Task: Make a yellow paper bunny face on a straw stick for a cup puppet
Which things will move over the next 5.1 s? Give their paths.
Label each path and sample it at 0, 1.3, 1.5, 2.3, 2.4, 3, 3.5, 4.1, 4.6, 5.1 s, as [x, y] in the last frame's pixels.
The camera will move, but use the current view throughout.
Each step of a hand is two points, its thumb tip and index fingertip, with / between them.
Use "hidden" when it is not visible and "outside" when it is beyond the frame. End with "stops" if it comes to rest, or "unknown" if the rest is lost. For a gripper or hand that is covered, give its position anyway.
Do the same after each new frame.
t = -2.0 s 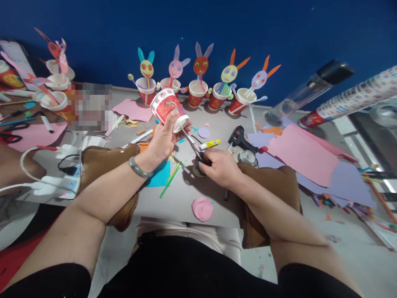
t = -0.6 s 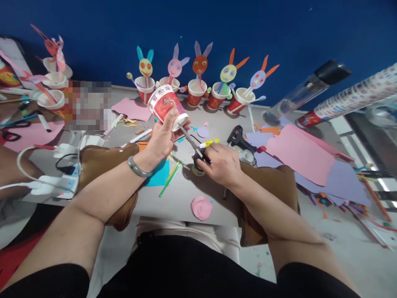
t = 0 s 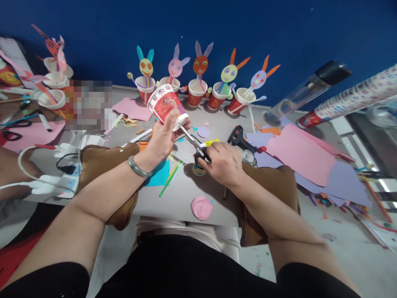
red paper cup: [167, 107] [166, 105] [168, 110] [205, 146] [208, 160] [210, 190] [208, 214] [209, 208] [210, 190] [184, 123]
black-handled scissors: [197, 148] [202, 151] [209, 147] [260, 169] [260, 167] [258, 168] [260, 162] stops
purple thread snips: hidden hidden hidden hidden hidden [153, 158] [155, 156] [147, 145] [182, 131] [340, 122]
left hand: [173, 101]/[181, 114] [173, 103]/[181, 114] [173, 104]/[180, 116] [208, 164]/[207, 145] [207, 182]/[213, 158] [198, 214]/[217, 193] [179, 232]/[214, 220] [182, 230]/[215, 216] [190, 216]/[221, 193] [186, 126]/[194, 130]
right hand: [196, 157]/[207, 162] [192, 158]/[212, 163] [211, 155]/[225, 159] [264, 174]/[272, 173] [263, 173]/[271, 173] [266, 174]/[271, 174] [166, 157]/[163, 156] [153, 149]/[157, 151] [194, 130]/[190, 129] [306, 127]/[312, 118]

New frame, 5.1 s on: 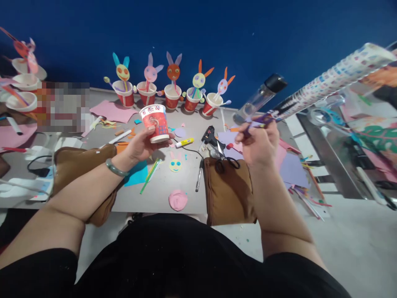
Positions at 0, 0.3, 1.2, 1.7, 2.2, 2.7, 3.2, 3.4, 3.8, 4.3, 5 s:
red paper cup: [156, 123] [156, 126] [156, 127] [156, 127] [164, 120] [164, 113] [168, 117] [168, 117] [168, 116] [166, 112] [166, 111]
black-handled scissors: [225, 156] [225, 156] [221, 159] [237, 153] [237, 152] hidden hidden hidden hidden hidden hidden
purple thread snips: [259, 123] [259, 134] [228, 155] [247, 150] [241, 136] [171, 130] [174, 128] [175, 128] [175, 127] [180, 128] [182, 128]
left hand: [156, 126]/[166, 130] [157, 126]/[166, 133] [159, 129]/[162, 130] [159, 129]/[163, 131] [169, 118]/[170, 121] [163, 106]/[169, 113] [166, 109]/[173, 116] [168, 109]/[175, 117] [167, 108]/[174, 117] [173, 111]/[174, 117] [173, 113]/[173, 116]
right hand: [248, 126]/[253, 119] [246, 140]/[250, 136] [220, 165]/[233, 164] [236, 157]/[246, 158] [233, 142]/[242, 149] [177, 136]/[174, 144] [176, 136]/[179, 144] stops

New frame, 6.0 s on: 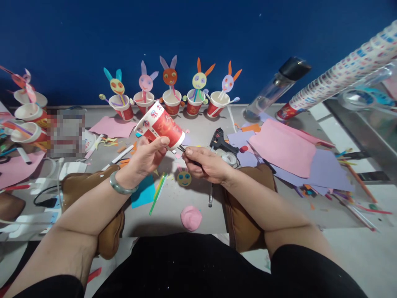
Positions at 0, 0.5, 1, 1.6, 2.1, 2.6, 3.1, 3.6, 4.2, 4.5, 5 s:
left hand: [170, 136]/[170, 122] [172, 136]/[167, 134] [175, 139]/[174, 123] [175, 138]/[170, 119] [177, 135]/[171, 132] [174, 134]/[173, 130] [174, 134]/[173, 133] [175, 134]/[173, 134] [174, 134]/[175, 133] [173, 134]/[174, 133] [166, 128]/[170, 131]

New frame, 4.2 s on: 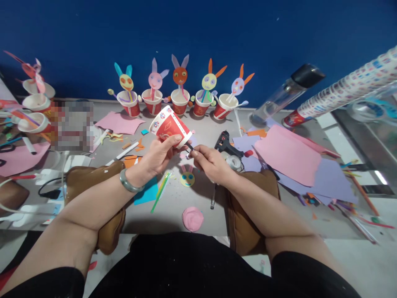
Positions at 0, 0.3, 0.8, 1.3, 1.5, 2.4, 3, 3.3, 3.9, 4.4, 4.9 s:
purple thread snips: [191, 149] [194, 152] [195, 153] [191, 149] [190, 147] [194, 150] [195, 151] [192, 153] [196, 155] [195, 152] [193, 152]
left hand: [183, 135]/[183, 133] [182, 134]/[182, 133] [175, 128]/[178, 131] [171, 125]/[179, 131] [173, 127]/[181, 133] [183, 133]/[183, 134] [184, 136]/[182, 136] stops

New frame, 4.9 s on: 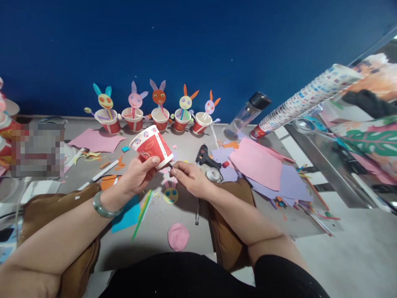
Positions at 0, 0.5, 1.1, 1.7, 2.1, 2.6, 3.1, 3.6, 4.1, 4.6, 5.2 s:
red paper cup: [152, 148] [151, 148] [147, 145] [155, 147] [170, 157] [168, 160] [163, 163] [161, 160] [161, 161] stops
purple thread snips: [172, 168] [174, 169] [171, 166] [192, 157] [189, 160] [187, 159] [185, 160] [174, 163] [172, 164] [169, 165] [169, 166]
left hand: [160, 155]/[160, 153] [161, 156]/[161, 152] [155, 150]/[159, 146] [167, 158]/[161, 150] [176, 172]/[171, 156] [161, 160]/[161, 147] [161, 165]/[156, 159] [158, 156]/[156, 155] [158, 153]/[156, 159] [160, 157]/[160, 158] [161, 158]/[159, 160]
right hand: [169, 169]/[173, 177] [174, 163]/[170, 179] [172, 167]/[170, 177] [172, 167]/[182, 165] [165, 179]/[177, 164] [167, 179]/[181, 165] [166, 176]/[184, 166] [175, 168]/[181, 177] [172, 167]/[180, 179] stops

